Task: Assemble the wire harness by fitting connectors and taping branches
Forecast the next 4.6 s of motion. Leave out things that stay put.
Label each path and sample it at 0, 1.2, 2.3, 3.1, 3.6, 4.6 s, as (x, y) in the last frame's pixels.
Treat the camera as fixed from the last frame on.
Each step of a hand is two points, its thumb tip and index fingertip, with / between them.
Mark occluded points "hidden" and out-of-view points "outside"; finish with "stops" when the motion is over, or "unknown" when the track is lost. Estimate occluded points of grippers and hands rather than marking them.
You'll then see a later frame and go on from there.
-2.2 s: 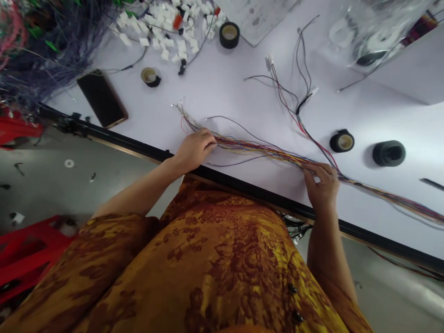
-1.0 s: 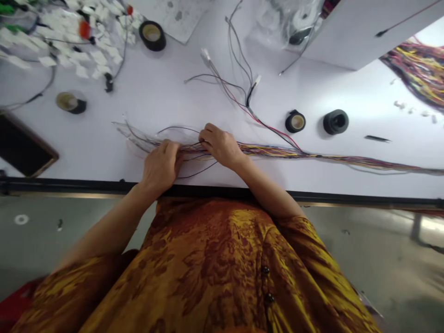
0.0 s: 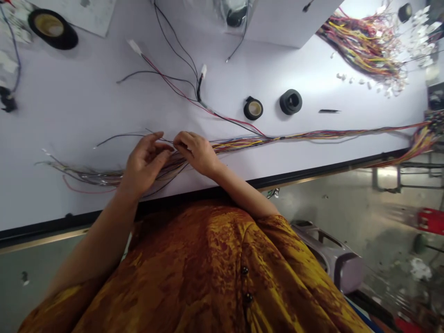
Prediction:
multicolored wire harness: (244, 142) (251, 146) (250, 148) (236, 152) (228, 150) (232, 133)
left hand: (170, 155)/(165, 134) (169, 150)/(170, 152) (161, 146)/(165, 151) (178, 152)/(174, 154) (19, 86)/(37, 85) (67, 91)/(79, 89)
right hand: (174, 143)/(173, 151) (257, 148)/(253, 149) (263, 144)/(262, 146) unknown

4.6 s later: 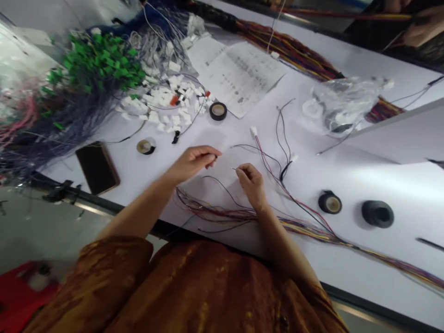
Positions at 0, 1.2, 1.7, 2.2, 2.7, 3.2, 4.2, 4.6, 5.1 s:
multicolored wire harness: (312, 233) (308, 229) (307, 228) (306, 227) (306, 227) (305, 227) (296, 226) (299, 234) (304, 232)
small black connector: (215, 157) (224, 169) (227, 171) (226, 171) (227, 173) (225, 172) (227, 155) stops
left hand: (214, 155)/(218, 154) (225, 171)/(226, 168) (226, 174)/(228, 171) (225, 173)/(227, 170) (227, 176)/(229, 174) (227, 172)/(224, 173) (193, 211)/(197, 208) (201, 228)/(203, 224) (203, 235)/(199, 237)
right hand: (237, 170)/(238, 173) (234, 173)/(233, 178) (233, 174)/(232, 179) (235, 174)/(235, 179) (235, 177)/(234, 182) (232, 175)/(230, 181) (302, 226)/(299, 224) (301, 239)/(299, 234) (295, 235)/(289, 230)

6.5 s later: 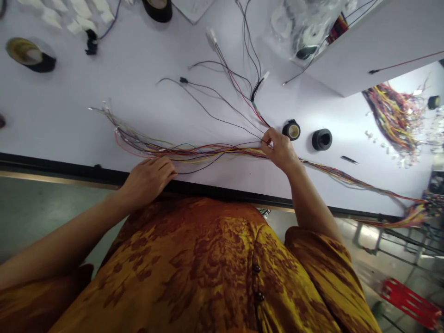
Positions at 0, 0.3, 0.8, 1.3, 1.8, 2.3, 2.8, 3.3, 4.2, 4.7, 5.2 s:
multicolored wire harness: (267, 153) (269, 154) (266, 154) (269, 152) (266, 151) (266, 151) (266, 151) (267, 151) (275, 155) (276, 170) (269, 164)
left hand: (176, 174)/(173, 176) (177, 173)/(174, 175) (163, 148)/(164, 149) (168, 153)/(170, 146) (167, 146)/(169, 144) (170, 144)/(165, 143) (171, 144)/(166, 142) (171, 145)/(167, 141) (234, 161)/(242, 149) (228, 169)/(227, 168) (203, 167)/(204, 163)
right hand: (265, 144)/(262, 143) (261, 144)/(258, 147) (277, 137)/(283, 129) (305, 131)/(302, 139) (272, 141)/(265, 146) (260, 148)/(256, 150) (250, 144)/(248, 148) (248, 146)/(248, 149) (300, 127)/(293, 139) (294, 130)/(292, 141) (194, 74)/(191, 88)

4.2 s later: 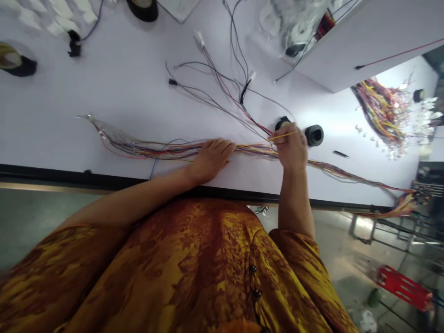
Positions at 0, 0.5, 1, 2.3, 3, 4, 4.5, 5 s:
multicolored wire harness: (268, 152) (270, 166) (261, 161) (263, 136) stops
left hand: (228, 160)/(235, 147) (222, 168)/(221, 167) (197, 167)/(198, 163) (169, 79)/(168, 89) (164, 76)/(168, 86) (164, 73)/(168, 93) (170, 83)/(169, 96) (171, 78)/(168, 95)
right hand: (291, 122)/(285, 135) (285, 126)/(283, 138) (181, 72)/(179, 87) (179, 79)/(184, 91) (174, 82)/(182, 93) (173, 92)/(180, 104) (175, 96)/(181, 105) (175, 93)/(181, 102)

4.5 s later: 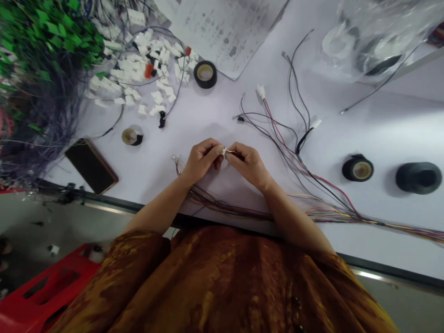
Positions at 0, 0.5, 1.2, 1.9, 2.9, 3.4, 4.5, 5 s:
multicolored wire harness: (327, 216) (328, 214) (328, 215) (327, 215) (316, 197) (318, 200) (336, 230) (336, 230)
small white connector: (223, 152) (224, 152) (221, 152) (223, 156) hidden hidden (207, 173) (207, 173)
purple wire with white plug: hidden hidden hidden hidden hidden hidden (300, 282) (264, 206)
left hand: (225, 147)/(222, 154) (226, 146)/(222, 154) (223, 148)/(220, 155) (224, 151)/(222, 160) (217, 150)/(215, 152) (215, 153)/(215, 156) outside/(304, 306) (161, 113)/(177, 137)

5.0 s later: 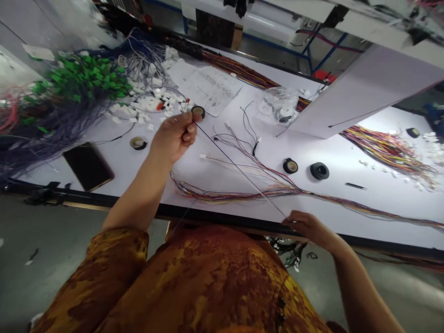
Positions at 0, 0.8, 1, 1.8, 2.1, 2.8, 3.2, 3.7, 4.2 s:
purple wire with white plug: (239, 169) (256, 158) (255, 161) (258, 165) (257, 165) (258, 165) (258, 167) (259, 165) (260, 163)
left hand: (194, 111)/(199, 122) (204, 158)/(204, 153) (208, 151)/(206, 151) (210, 152)/(208, 153) (210, 153)/(208, 154) (208, 151)/(205, 153) (208, 148)/(203, 153) (209, 151)/(206, 154) (211, 152)/(209, 155)
right hand: (287, 221)/(284, 226) (214, 144)/(217, 147) (212, 150)/(215, 153) (212, 154)/(215, 158) (212, 154)/(214, 158) (214, 151)/(214, 156) (214, 154)/(215, 159) stops

